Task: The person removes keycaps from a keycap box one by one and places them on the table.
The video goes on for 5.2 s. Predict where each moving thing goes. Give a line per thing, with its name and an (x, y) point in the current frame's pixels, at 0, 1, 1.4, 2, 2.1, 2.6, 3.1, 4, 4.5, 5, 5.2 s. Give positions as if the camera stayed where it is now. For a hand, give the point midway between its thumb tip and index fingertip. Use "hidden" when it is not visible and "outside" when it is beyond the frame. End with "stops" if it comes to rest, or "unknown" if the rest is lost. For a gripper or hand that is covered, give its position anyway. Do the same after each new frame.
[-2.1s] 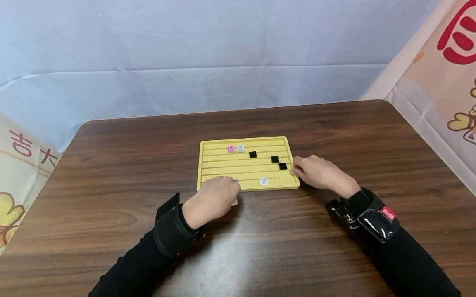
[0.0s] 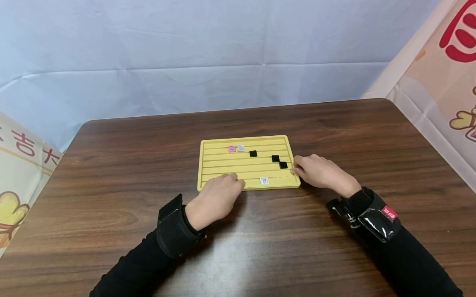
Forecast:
left hand: (240, 192) (237, 193) (236, 193) (222, 181) (219, 179) (210, 177) (219, 176) (238, 182) stops

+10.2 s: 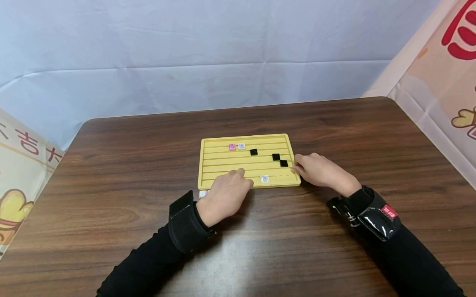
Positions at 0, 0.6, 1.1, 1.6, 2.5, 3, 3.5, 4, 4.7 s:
left hand: (249, 190) (247, 190) (244, 188) (227, 175) (214, 170) (214, 169) (220, 158) (228, 148) (237, 143)

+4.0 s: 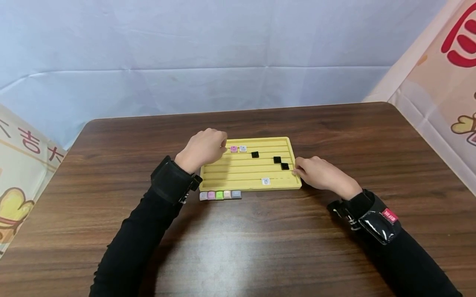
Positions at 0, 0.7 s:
left hand: (230, 150) (238, 145)

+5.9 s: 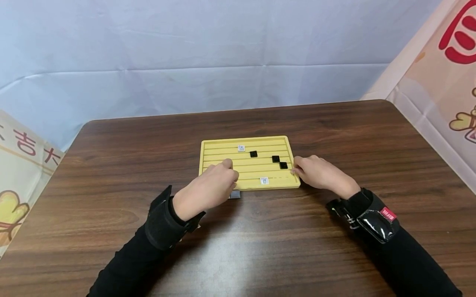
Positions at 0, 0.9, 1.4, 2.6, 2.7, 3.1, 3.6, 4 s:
left hand: (240, 187) (254, 190) stops

